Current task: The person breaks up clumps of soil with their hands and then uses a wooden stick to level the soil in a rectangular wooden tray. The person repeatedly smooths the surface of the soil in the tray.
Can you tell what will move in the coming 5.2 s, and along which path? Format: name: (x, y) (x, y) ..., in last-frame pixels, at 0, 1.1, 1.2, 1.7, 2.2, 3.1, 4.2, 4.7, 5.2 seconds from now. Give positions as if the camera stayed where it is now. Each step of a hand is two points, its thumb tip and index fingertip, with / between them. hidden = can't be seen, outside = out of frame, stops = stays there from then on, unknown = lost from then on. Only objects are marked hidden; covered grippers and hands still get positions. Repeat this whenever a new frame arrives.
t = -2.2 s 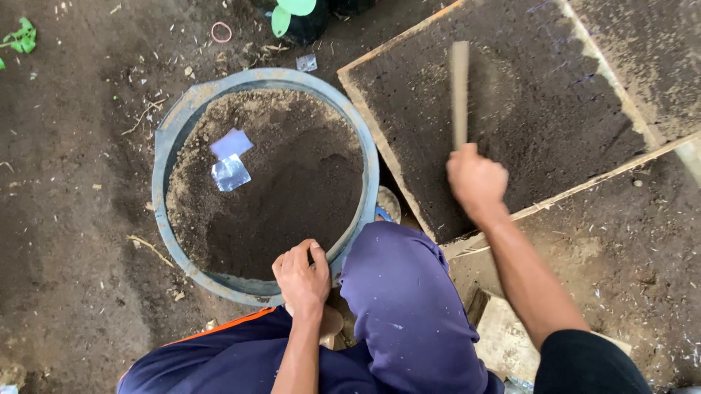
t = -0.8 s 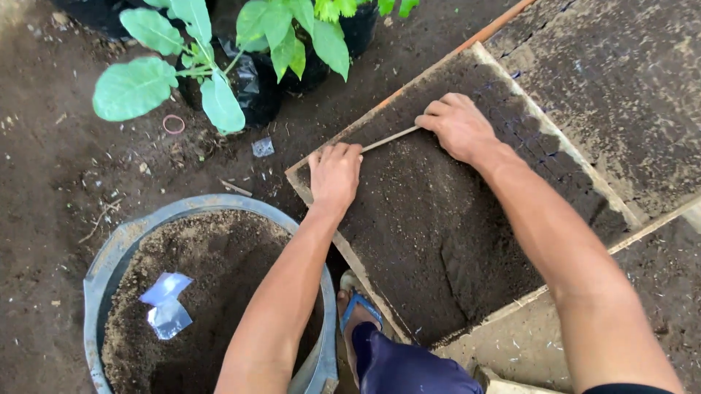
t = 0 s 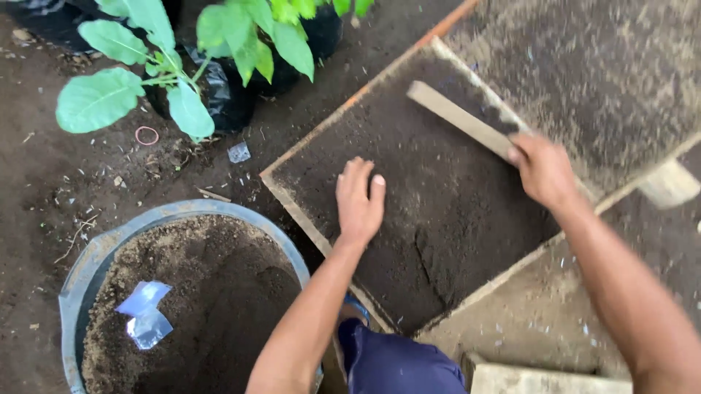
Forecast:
flat wooden stick: (473, 127) (490, 142) (490, 142) (490, 142) (490, 142) (490, 142) (490, 142) (489, 134) (513, 271)
left hand: (378, 180)/(374, 166) (307, 241)/(306, 229) (257, 286)/(255, 273) (379, 242)/(375, 227) (414, 212)/(428, 202) (361, 236)/(355, 216) (238, 326)/(212, 312) (296, 349)/(280, 329) (298, 352)/(286, 334)
right hand: (510, 152)/(508, 149) (333, 219)/(332, 218) (273, 261)/(266, 258) (478, 226)/(476, 215) (450, 216)/(441, 204) (427, 148)/(425, 139) (323, 246)/(320, 244) (502, 162)/(508, 148) (544, 260)/(515, 259)

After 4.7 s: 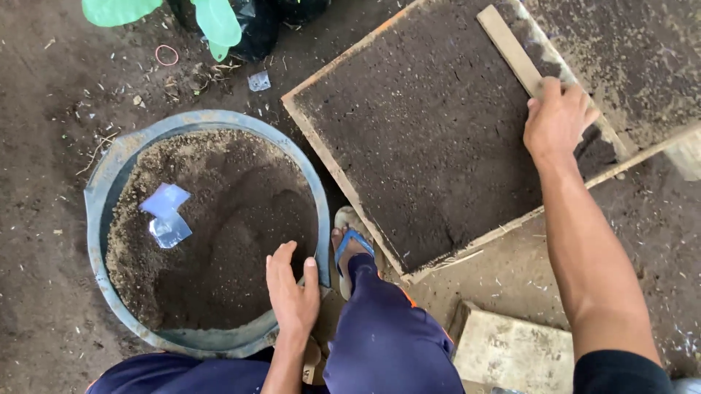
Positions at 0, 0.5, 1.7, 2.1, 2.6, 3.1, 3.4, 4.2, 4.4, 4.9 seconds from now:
flat wooden stick: (526, 71) (527, 216) (498, 186) (468, 183) (570, 118) (477, 136) (576, 194) (536, 178) (512, 160) (496, 90)
right hand: (535, 104)/(544, 88) (561, 207)/(530, 204) (514, 189)/(501, 185) (486, 192)/(488, 188) (567, 142)/(564, 145) (479, 159)/(483, 158) (562, 207)/(574, 210) (525, 188)/(540, 178) (506, 175)/(508, 166) (498, 109)/(504, 118)

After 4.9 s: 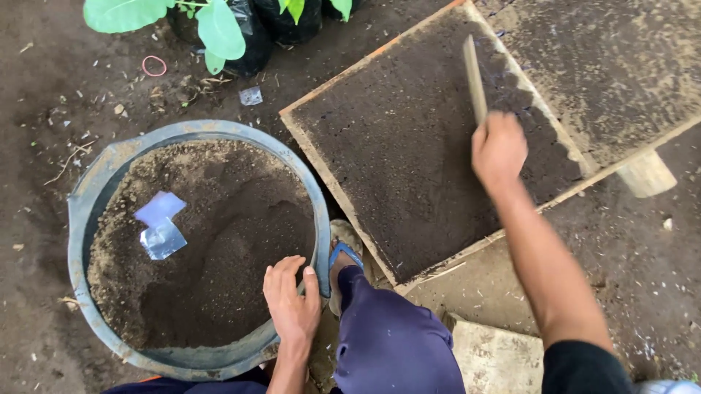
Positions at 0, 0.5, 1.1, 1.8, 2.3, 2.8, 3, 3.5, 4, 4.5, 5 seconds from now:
flat wooden stick: (481, 109) (452, 135) (400, 108) (488, 124) (491, 129) (491, 129) (491, 129) (458, 161) (439, 195) (457, 208) (495, 144)
left hand: (307, 270)/(302, 259) (306, 270)/(302, 260) (307, 270)/(305, 260) (392, 157)/(381, 146) (395, 151)/(402, 136) (255, 240)/(244, 225) (290, 266)/(276, 248) (313, 267)/(301, 253) stops
right hand: (483, 126)/(488, 134) (460, 137)/(458, 137) (410, 113)/(398, 111) (492, 132)/(496, 126) (418, 140)/(410, 129) (289, 196)/(287, 183) (436, 135)/(442, 130) (465, 178)/(468, 173) (447, 201)/(448, 193) (465, 206)/(467, 203) (505, 151)/(509, 151)

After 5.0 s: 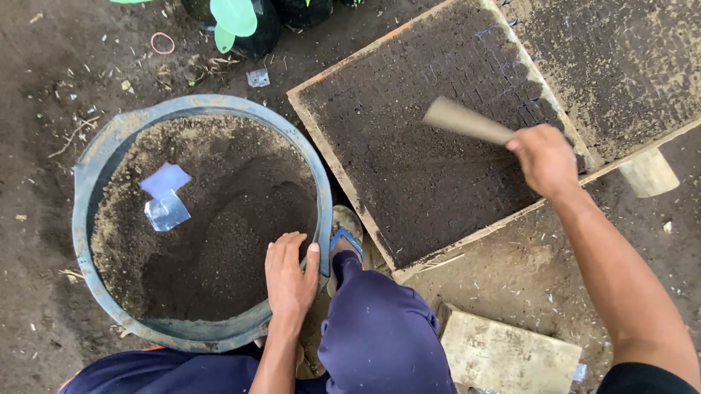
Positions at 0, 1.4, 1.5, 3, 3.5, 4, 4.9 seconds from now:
flat wooden stick: (499, 135) (439, 136) (446, 142) (501, 120) (501, 120) (453, 161) (421, 177)
left hand: (313, 248)/(304, 235) (312, 248)/(303, 235) (313, 249)/(310, 236) (375, 143)/(389, 130) (299, 237)/(287, 224) (334, 251)/(316, 230) (335, 251)/(318, 230)
right hand: (509, 143)/(513, 143) (460, 136)/(444, 134) (465, 138)/(453, 140) (410, 142)/(398, 133) (467, 131)/(476, 120) (468, 171)/(472, 176) (432, 187)/(438, 184)

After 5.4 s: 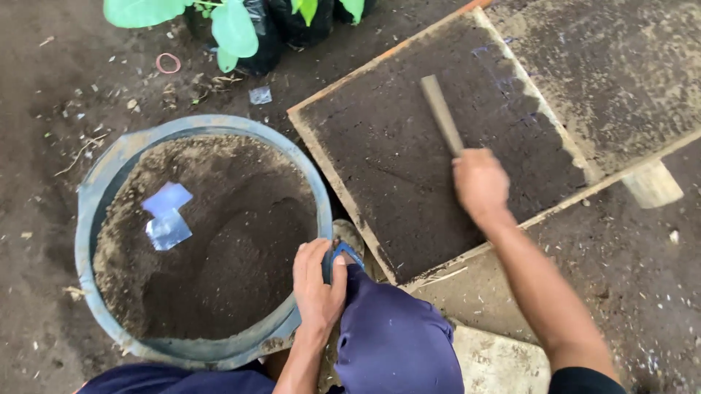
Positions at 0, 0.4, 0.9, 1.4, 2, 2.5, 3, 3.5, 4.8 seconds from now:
flat wooden stick: (455, 142) (452, 146) (467, 147) (467, 147) (429, 205) (436, 148) (498, 99) (453, 175) (460, 179)
left hand: (339, 258)/(329, 241) (375, 163)/(370, 152) (379, 148)/(395, 132) (295, 248)/(277, 230) (332, 275)/(315, 251) stops
right hand: (458, 160)/(464, 166) (454, 170)/(461, 167) (391, 156)/(389, 142) (404, 168)/(409, 158) (435, 199)/(439, 207) (449, 156)/(446, 161) (494, 107)/(502, 116) (458, 185)/(469, 196) (448, 198)/(461, 189)

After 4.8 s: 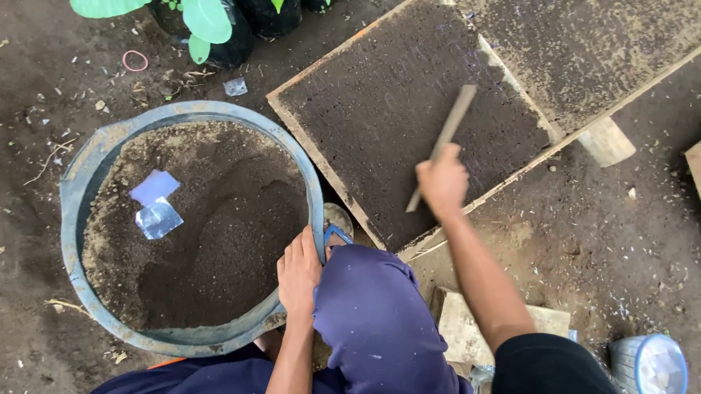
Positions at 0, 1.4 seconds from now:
flat wooden stick: (440, 148) (449, 176)
right hand: (430, 167)/(441, 157) (455, 188)/(453, 185)

